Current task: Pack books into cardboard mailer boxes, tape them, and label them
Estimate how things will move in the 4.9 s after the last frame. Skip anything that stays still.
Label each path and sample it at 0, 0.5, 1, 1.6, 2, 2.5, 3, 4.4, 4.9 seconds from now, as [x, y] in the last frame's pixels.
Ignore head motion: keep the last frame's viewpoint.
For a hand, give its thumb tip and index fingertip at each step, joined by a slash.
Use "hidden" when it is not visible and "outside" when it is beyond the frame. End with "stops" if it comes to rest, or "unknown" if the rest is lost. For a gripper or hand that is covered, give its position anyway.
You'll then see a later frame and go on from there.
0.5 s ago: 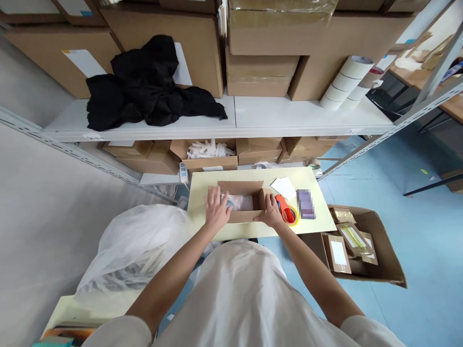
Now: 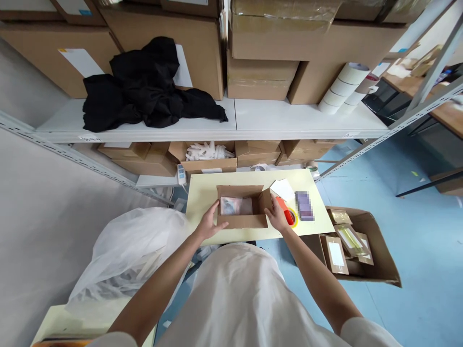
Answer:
orange and blue tape dispenser: [287, 212] [287, 212] [287, 212] [287, 212] [287, 212] [283, 210] [264, 192] [250, 204] [249, 202]
left hand: [227, 222]/[220, 201] [219, 222]/[226, 208] [221, 209]/[216, 195] [222, 213]/[216, 197] [241, 218]/[236, 198] [241, 216]/[237, 197] [236, 221]/[238, 203] [212, 208]/[212, 214] unknown
right hand: [265, 208]/[273, 193] [269, 223]/[255, 207] [260, 207]/[262, 192] [258, 208]/[254, 195] [263, 209]/[262, 194] [278, 221]/[279, 216] [272, 184]/[278, 194] [253, 196]/[264, 201] [253, 196]/[263, 202]

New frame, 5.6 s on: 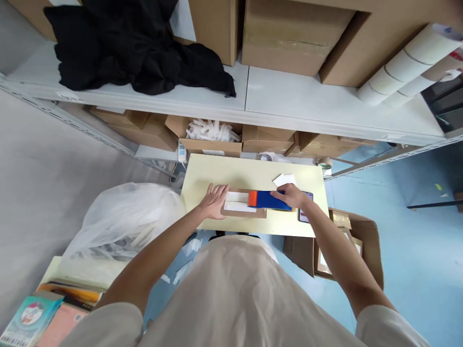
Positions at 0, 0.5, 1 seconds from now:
orange and blue tape dispenser: [269, 200] [278, 201] [292, 204]
left hand: [225, 217]/[230, 186] [236, 218]/[236, 187] [260, 218]/[262, 193]
right hand: [271, 193]/[284, 200] [280, 196]/[288, 202] [290, 199]/[298, 206]

